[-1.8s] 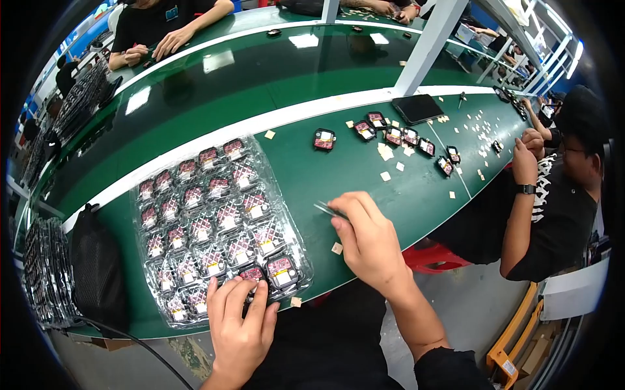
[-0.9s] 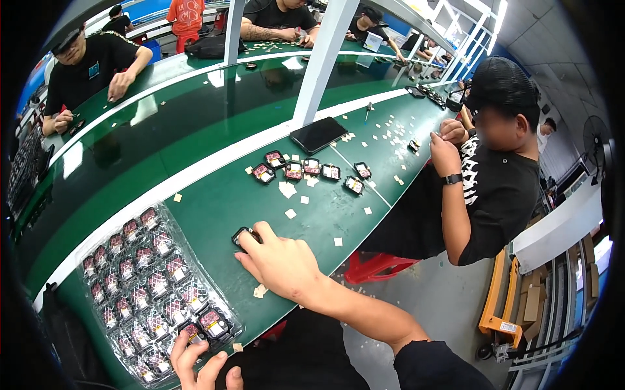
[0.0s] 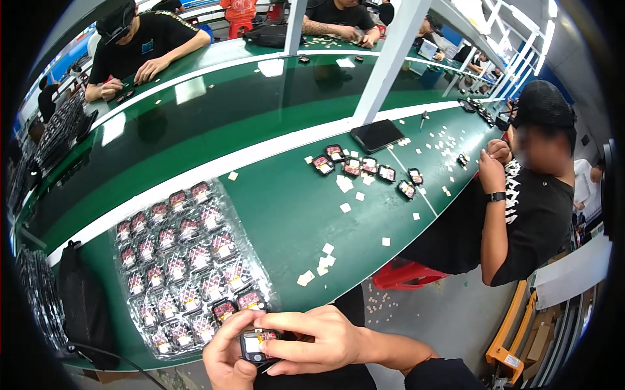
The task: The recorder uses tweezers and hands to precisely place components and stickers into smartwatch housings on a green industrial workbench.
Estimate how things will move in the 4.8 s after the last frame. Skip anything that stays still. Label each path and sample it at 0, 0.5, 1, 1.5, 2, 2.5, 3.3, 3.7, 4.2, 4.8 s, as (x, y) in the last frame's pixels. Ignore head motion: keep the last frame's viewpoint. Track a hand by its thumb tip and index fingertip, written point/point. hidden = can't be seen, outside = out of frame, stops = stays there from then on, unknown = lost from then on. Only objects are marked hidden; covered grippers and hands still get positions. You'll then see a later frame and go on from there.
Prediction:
metal tweezers: hidden (282, 345) (270, 324) (262, 323) (264, 324) (260, 326) (325, 237) (337, 242) (350, 247) (285, 360)
black smartwatch housing: (260, 344) (233, 336) (229, 337) (237, 336) (239, 336) (239, 338) (197, 325) (202, 322) stops
black smartwatch housing: (406, 189) (406, 189) (406, 189) (406, 189) (406, 189) (406, 189) (406, 189) (404, 190) (349, 234) (266, 342)
left hand: (249, 367)/(241, 304) (225, 355)/(237, 310) (224, 357)/(231, 310) (234, 352)/(240, 312) (235, 354)/(241, 312) (240, 356)/(238, 314) (220, 338)/(205, 335) (219, 349)/(206, 342) (247, 353)/(237, 345) (261, 363)/(261, 313)
right hand: (271, 366)/(267, 341) (271, 366)/(272, 327) (272, 332)/(281, 322) (274, 326)/(275, 313) (274, 329)/(275, 318) (269, 329)/(271, 318) (335, 248)/(340, 238) (398, 198)/(413, 191) (344, 246)/(354, 233) (273, 369)/(276, 341)

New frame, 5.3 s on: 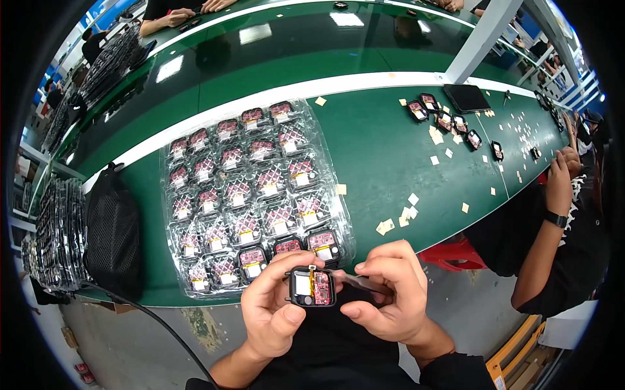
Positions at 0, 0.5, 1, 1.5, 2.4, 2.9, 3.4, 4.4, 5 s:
metal tweezers: (359, 284) (334, 270) (333, 272) (335, 273) (376, 253) (459, 187) (450, 195) (356, 283) (336, 277)
black smartwatch housing: (312, 288) (309, 281) (312, 284) (310, 284) (259, 303) (224, 268) stops
black smartwatch housing: hidden hidden hidden (462, 178) (462, 178) (462, 178) (437, 180) (322, 287) (318, 288)
left hand: (301, 314)/(309, 254) (300, 304)/(298, 249) (305, 306)/(303, 252) (304, 303)/(302, 251) (270, 328)/(245, 279) (236, 288)/(232, 278) (229, 289)/(224, 275) (329, 326)/(309, 252) (336, 321)/(314, 256)
right hand: (338, 303)/(356, 267) (346, 276)/(352, 266) (343, 279)/(347, 266) (344, 279)/(347, 267) (376, 253)/(380, 243) (449, 184)/(464, 175) (436, 190)/(454, 173) (337, 294)/(357, 264) (345, 281)/(348, 269)

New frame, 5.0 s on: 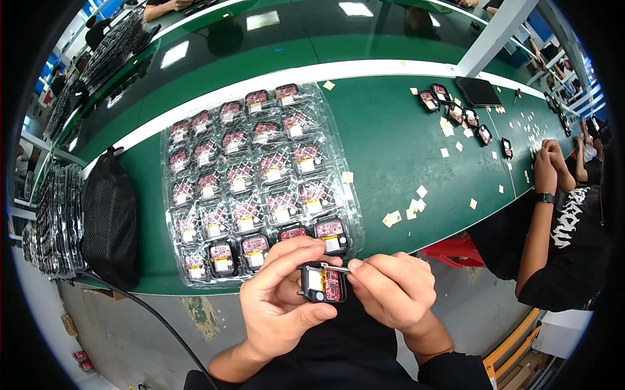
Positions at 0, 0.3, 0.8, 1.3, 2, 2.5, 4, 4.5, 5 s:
metal tweezers: (340, 269) (340, 269) (324, 272) (369, 236) hidden hidden (346, 265) stops
black smartwatch housing: (323, 284) (320, 285) (304, 287) (188, 266) stops
black smartwatch housing: (484, 135) (484, 135) (484, 135) (484, 135) (485, 135) (441, 174) (331, 280) stops
left hand: (339, 317)/(318, 247) (338, 317)/(319, 246) (328, 313)/(304, 253) (211, 274)/(187, 270) (196, 276)/(193, 274) (313, 315)/(302, 311) (344, 318)/(317, 256) (344, 315)/(321, 256) (348, 314)/(323, 258)
right hand: (349, 273)/(353, 261) (350, 274)/(353, 261) (337, 274)/(337, 266) (370, 244)/(375, 230) (476, 147)/(494, 141) (427, 182)/(447, 181) (366, 269)/(364, 260) (358, 270)/(362, 262) (365, 271)/(362, 262)

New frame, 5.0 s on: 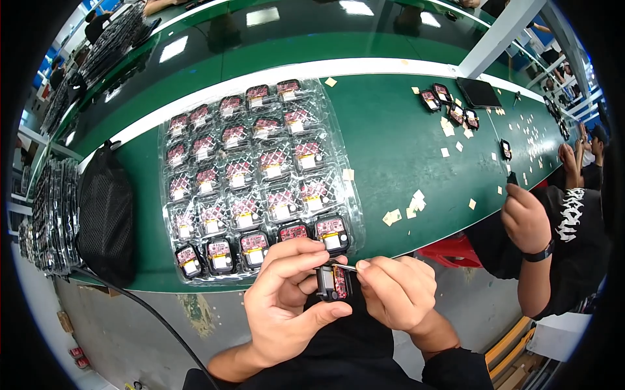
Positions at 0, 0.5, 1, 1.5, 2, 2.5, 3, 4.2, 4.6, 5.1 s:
metal tweezers: (347, 267) (357, 250) (425, 217) (472, 207) (419, 296) (378, 280) (345, 278) (335, 279) (348, 278) (403, 249)
black smartwatch housing: (333, 283) (299, 291) (178, 223) stops
black smartwatch housing: (512, 179) (512, 179) (512, 179) (466, 190) (381, 285) (323, 302) (320, 291) (315, 294) (284, 292) (205, 217)
left hand: (349, 313)/(324, 256) (316, 326)/(279, 269) (190, 228)/(175, 228) (182, 234)/(175, 217) (333, 313)/(336, 266) (317, 319)/(332, 263) (331, 322)/(319, 264) (327, 316)/(312, 261) (305, 316)/(270, 270) (221, 230)/(206, 225)
right hand: (365, 269)/(362, 260) (368, 254)/(369, 244) (421, 220)/(421, 209) (467, 203)/(474, 189) (376, 300)/(406, 259) (357, 294)/(372, 261) (356, 280)/(358, 275) (345, 282)/(347, 273) (352, 281)/(356, 271) (393, 247)/(399, 236)

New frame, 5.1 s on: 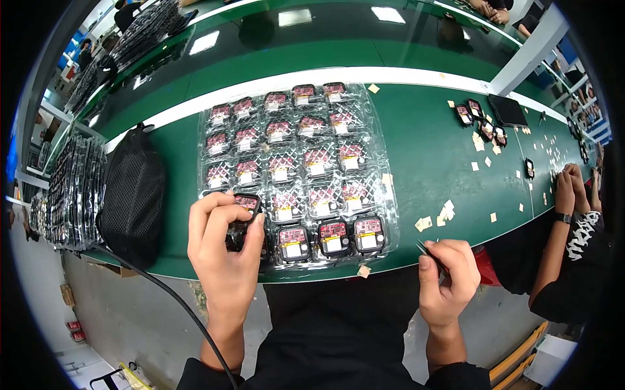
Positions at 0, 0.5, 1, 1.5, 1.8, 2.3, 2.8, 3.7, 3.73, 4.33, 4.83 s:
metal tweezers: (430, 254) (446, 216) (456, 186) (431, 285) (400, 326) (414, 318) (395, 317) (407, 294) (407, 289) (370, 268) (369, 265)
black smartwatch housing: (486, 130) (486, 130) (459, 179) (419, 241) (383, 271) (383, 280) (376, 273) (364, 283) (363, 281) (357, 277) (361, 276)
left hand: (255, 222)/(243, 216) (256, 227)/(251, 205) (322, 282)/(325, 273) (383, 293)/(379, 257) (372, 281)/(369, 252) (369, 309)/(369, 249) (357, 283)/(360, 251) (363, 321)/(357, 254) (363, 324)/(355, 256) (359, 314)/(342, 250) (363, 308)/(344, 246)
right hand: (420, 251)/(427, 242) (483, 147)/(496, 135) (444, 183)/(460, 173) (403, 257)/(430, 231) (374, 289)/(400, 273) (365, 312)/(411, 273) (365, 290)/(390, 265) (356, 328)/(386, 248) (356, 331)/(389, 243) (383, 274)/(387, 261) (388, 270)/(387, 258)

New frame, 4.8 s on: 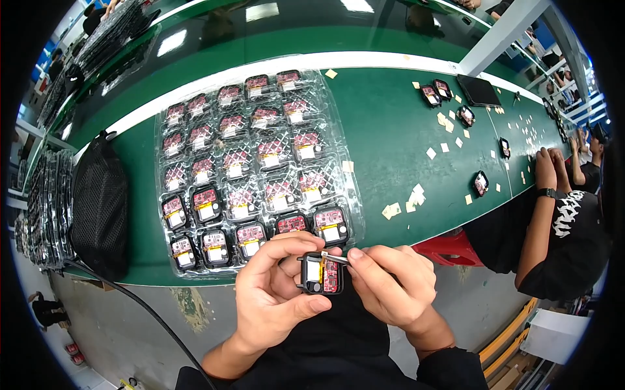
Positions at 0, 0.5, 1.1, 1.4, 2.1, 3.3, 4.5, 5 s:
metal tweezers: (337, 258) (339, 261) (339, 260) (331, 258) (481, 189) (371, 299) (343, 270) (340, 269)
black smartwatch housing: (321, 274) (323, 275) (323, 276) (319, 272) (242, 200) stops
black smartwatch housing: (480, 183) (480, 183) (480, 183) (480, 183) (479, 182) (334, 310) (322, 294) (321, 295)
left hand: (330, 307)/(308, 240) (333, 309)/(311, 242) (336, 309)/(315, 246) (330, 302)/(306, 247) (259, 219)/(240, 208) (339, 332)/(330, 260) (335, 317)/(321, 252) (337, 313)/(317, 252)
right hand: (359, 263)/(355, 250) (351, 267)/(352, 253) (353, 263)/(354, 252) (349, 264)/(347, 254) (472, 182)/(484, 180) (335, 341)/(372, 277) (353, 275)/(358, 266) (358, 271)/(355, 262)

